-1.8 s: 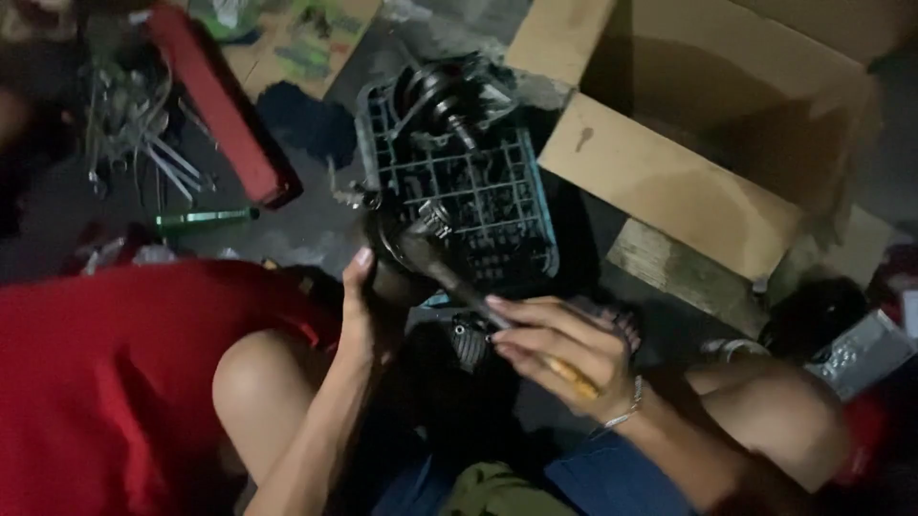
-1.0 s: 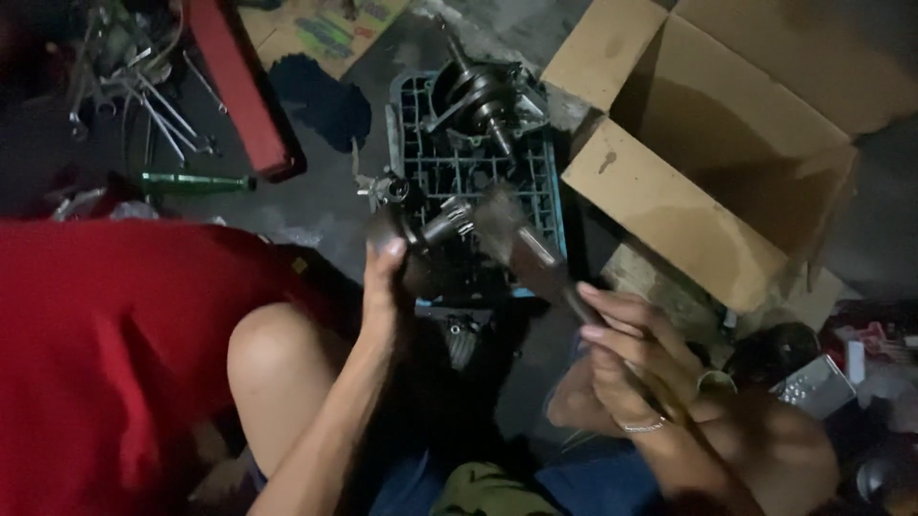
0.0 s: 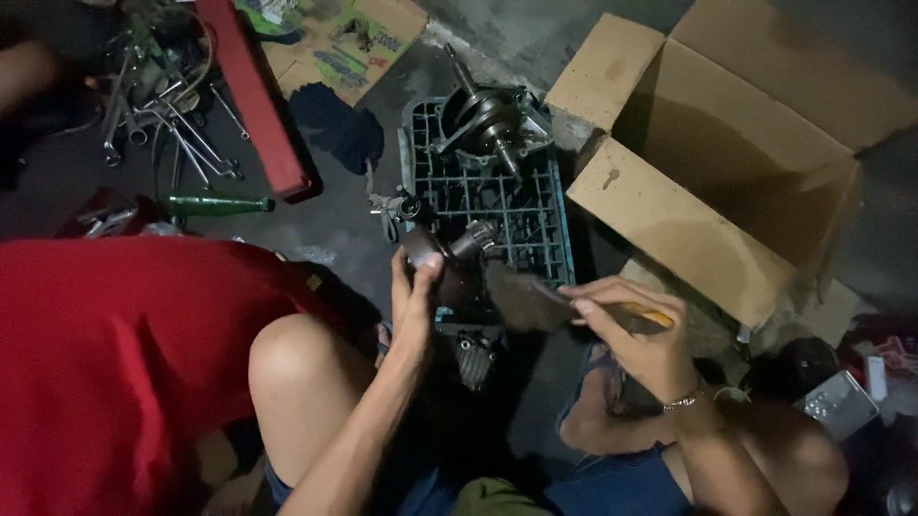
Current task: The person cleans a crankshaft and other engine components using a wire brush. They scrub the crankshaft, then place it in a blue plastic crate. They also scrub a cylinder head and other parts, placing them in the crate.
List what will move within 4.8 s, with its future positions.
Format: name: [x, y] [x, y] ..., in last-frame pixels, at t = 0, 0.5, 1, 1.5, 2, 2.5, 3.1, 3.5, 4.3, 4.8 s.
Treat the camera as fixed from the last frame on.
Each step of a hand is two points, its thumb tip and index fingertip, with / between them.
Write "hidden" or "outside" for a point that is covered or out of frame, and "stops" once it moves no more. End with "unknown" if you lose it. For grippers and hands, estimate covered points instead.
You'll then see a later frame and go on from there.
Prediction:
wide brush with orange-trimmed handle: [562, 304] [569, 258] [529, 286] [535, 295] [582, 273] [570, 305] [556, 293] [561, 281] [585, 259] [542, 333]
round metal clutch drum with geared shaft: [442, 258] [458, 284] [449, 280] [434, 268] [450, 272] [434, 285] [436, 275] [460, 278] [453, 292] [412, 270]
left hand: [433, 255]/[406, 244] [409, 269]/[453, 270] [414, 266]/[428, 261] [405, 257]/[431, 253] [405, 261]/[434, 255] [379, 266]/[419, 269] [422, 239]/[442, 249] [480, 295]/[446, 239] [403, 278]/[446, 285] [369, 271]/[409, 248]
right hand: [574, 300]/[576, 315] [614, 238]/[602, 259] [579, 322]/[561, 315] [599, 336]/[573, 328] [589, 283]/[585, 282] [592, 280]/[585, 303] [606, 311]/[588, 315] [604, 278]/[585, 300] [637, 269]/[617, 278] [586, 320]/[562, 323]

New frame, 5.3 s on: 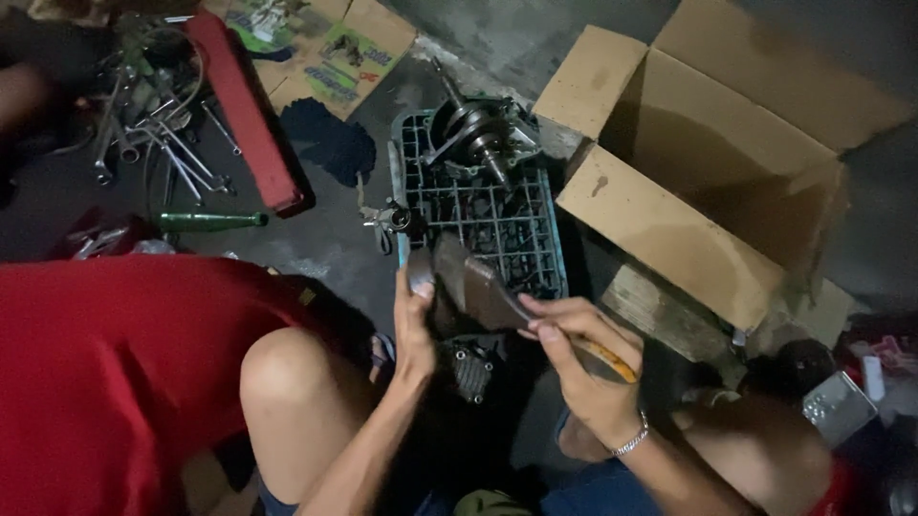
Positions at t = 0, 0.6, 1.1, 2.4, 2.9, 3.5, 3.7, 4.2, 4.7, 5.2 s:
wide brush with orange-trimmed handle: [509, 310] [502, 344] [498, 352] [547, 292] [519, 311] [591, 269] [572, 303] [537, 326] [543, 326] [557, 276]
round metal clutch drum with geared shaft: [427, 281] [438, 287] [426, 288] [426, 290] [422, 292] [450, 299] [446, 303] [433, 284] [414, 281] [442, 296]
left hand: [424, 292]/[418, 251] [410, 288]/[427, 263] [388, 282]/[418, 282] [392, 292]/[407, 272] [385, 282]/[418, 270] [395, 267]/[436, 285] [395, 270]/[433, 290] [390, 263]/[426, 272] [370, 263]/[406, 255] [395, 280]/[448, 285]
right hand: [544, 324]/[535, 332] [549, 382]/[534, 371] [540, 395]/[525, 382] [546, 325]/[549, 312] [533, 353]/[530, 334] [644, 273]/[622, 292] [615, 283]/[597, 306] [569, 308]/[555, 339] [542, 336]/[546, 340] [559, 278]/[566, 287]

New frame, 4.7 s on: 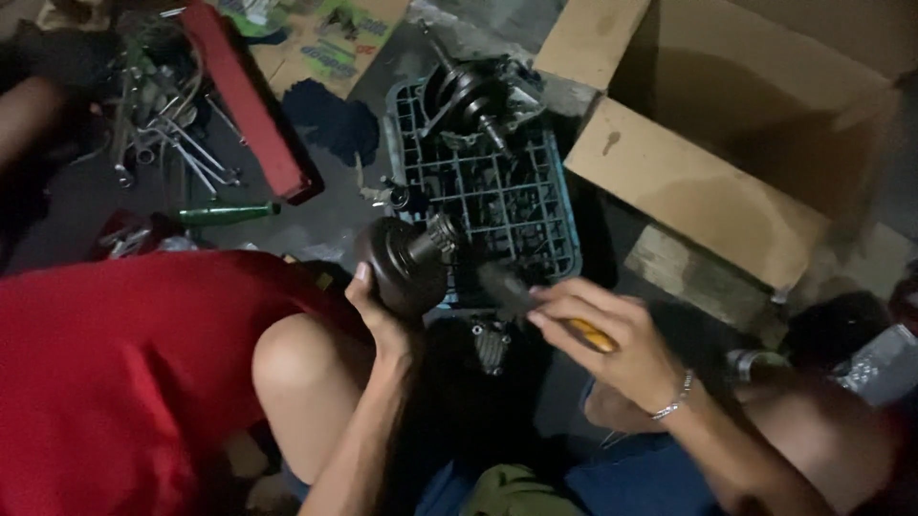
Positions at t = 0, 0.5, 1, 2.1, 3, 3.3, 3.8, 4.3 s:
wide brush with orange-trimmed handle: [534, 305] [548, 250] [497, 335] [520, 269] [592, 284] [533, 269] [539, 267] [530, 245]
round metal clutch drum with geared shaft: [406, 264] [434, 279] [426, 265] [409, 279] [452, 276] [432, 270] [421, 271] [475, 320]
left hand: [356, 249]/[398, 237] [384, 265]/[442, 265] [382, 271]/[414, 272] [407, 279]/[420, 233] [412, 264]/[444, 256] [380, 267]/[416, 251] [403, 268]/[402, 243] [434, 279]/[479, 276]
right hand: [532, 316]/[538, 320] [550, 253]/[558, 262] [525, 333]/[518, 345] [578, 263]/[552, 277] [592, 287]/[599, 299] [525, 261]/[528, 272] [613, 273]/[605, 294] [565, 188]/[556, 207]

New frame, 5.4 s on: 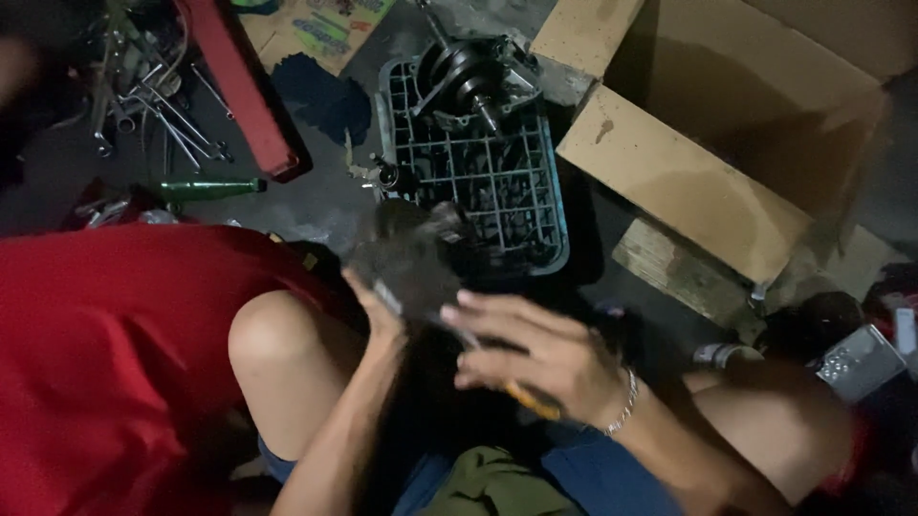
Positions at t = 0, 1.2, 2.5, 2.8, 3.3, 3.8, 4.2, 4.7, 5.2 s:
wide brush with orange-trimmed handle: [452, 327] [648, 181] [484, 224] [516, 184] [475, 274] [514, 200] [525, 232] [639, 233] [665, 270]
round metal clutch drum with geared shaft: [409, 236] [445, 248] [481, 230] stops
left hand: [354, 250]/[414, 231] [414, 225]/[411, 225] [418, 246]/[402, 202] [413, 235]/[393, 193] [410, 245]/[398, 201] [418, 251]/[401, 213] [466, 145]/[424, 96] [509, 226]/[482, 205] [483, 347]/[441, 321]
right hand: [463, 376]/[465, 361] [716, 192]/[710, 194] [478, 208]/[492, 213] [509, 162]/[518, 171] [465, 305]/[466, 302] [499, 206]/[498, 203] [531, 236]/[530, 240] [630, 230]/[617, 232] [656, 281]/[639, 256]

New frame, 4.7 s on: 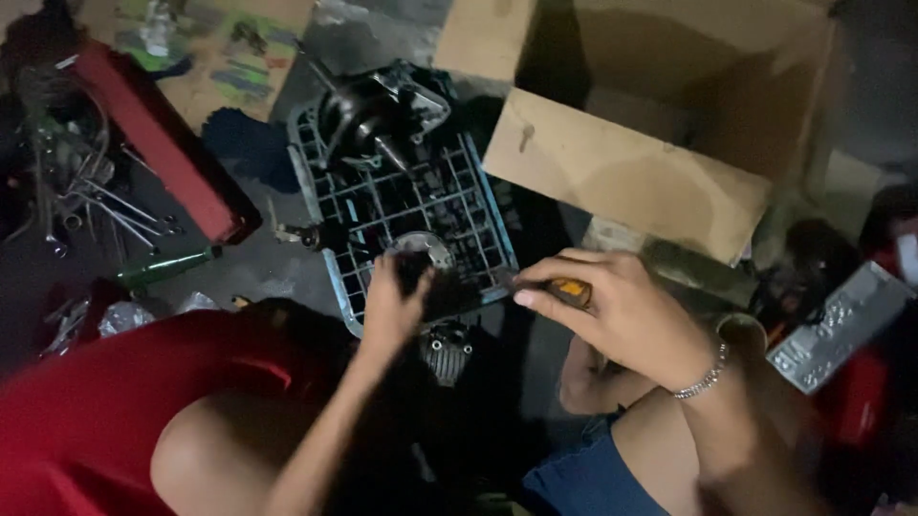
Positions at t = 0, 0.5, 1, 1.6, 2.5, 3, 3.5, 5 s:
wide brush with orange-trimmed handle: [534, 287] [571, 319] [560, 335] [556, 318] [520, 295] [433, 256] [461, 207] [448, 233]
finned metal cylinder head: [446, 354] [441, 360] [444, 355] [435, 356] [372, 285] [395, 278] [401, 285] [377, 271]
left hand: [435, 272]/[406, 253] [455, 382]/[408, 364] [480, 376]/[419, 347] [466, 379]/[403, 369] [270, 331]/[333, 289] [307, 331]/[347, 298] [301, 335]/[351, 314] [285, 315]/[331, 300]
right hand: [520, 289]/[515, 286] [559, 339]/[546, 305] [539, 351]/[528, 320] [541, 337]/[533, 322] [732, 273]/[613, 261] [455, 168]/[460, 201] [482, 115]/[477, 158] [506, 183]/[493, 202]

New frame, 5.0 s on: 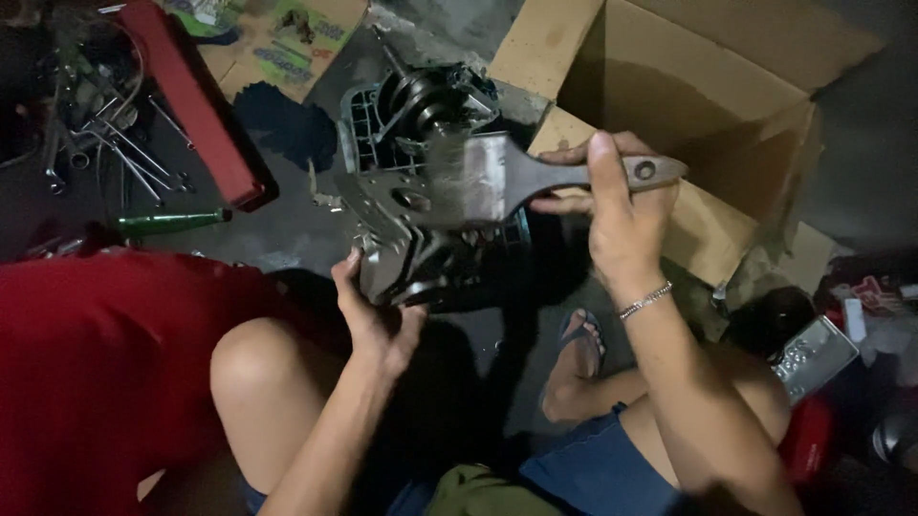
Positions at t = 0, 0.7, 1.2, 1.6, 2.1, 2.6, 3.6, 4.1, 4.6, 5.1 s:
wide brush with orange-trimmed handle: [534, 176] [464, 250] [407, 344] [409, 325] [471, 261] [454, 264] [444, 288] [461, 289] [474, 245] [459, 244]
finned metal cylinder head: [413, 236] [348, 235] [339, 237] [345, 240] [358, 241] [350, 236] [365, 230] [358, 231] [421, 243] [421, 238]
left hand: [355, 240]/[391, 239] [300, 236]/[349, 227] [292, 237]/[335, 229] [300, 240]/[343, 234] [311, 232]/[362, 233] [308, 238]/[353, 242] [313, 236]/[353, 236] [345, 249]/[339, 239] [415, 250]/[372, 255] [425, 241]/[378, 243]
right hand: [598, 135]/[575, 156] [471, 251]/[468, 243] [409, 369]/[400, 365] [409, 369]/[404, 355] [477, 298]/[469, 279] [476, 287]/[456, 287] [455, 310]/[451, 299] [473, 329]/[458, 304] [478, 259]/[475, 261] [451, 246]/[456, 247]

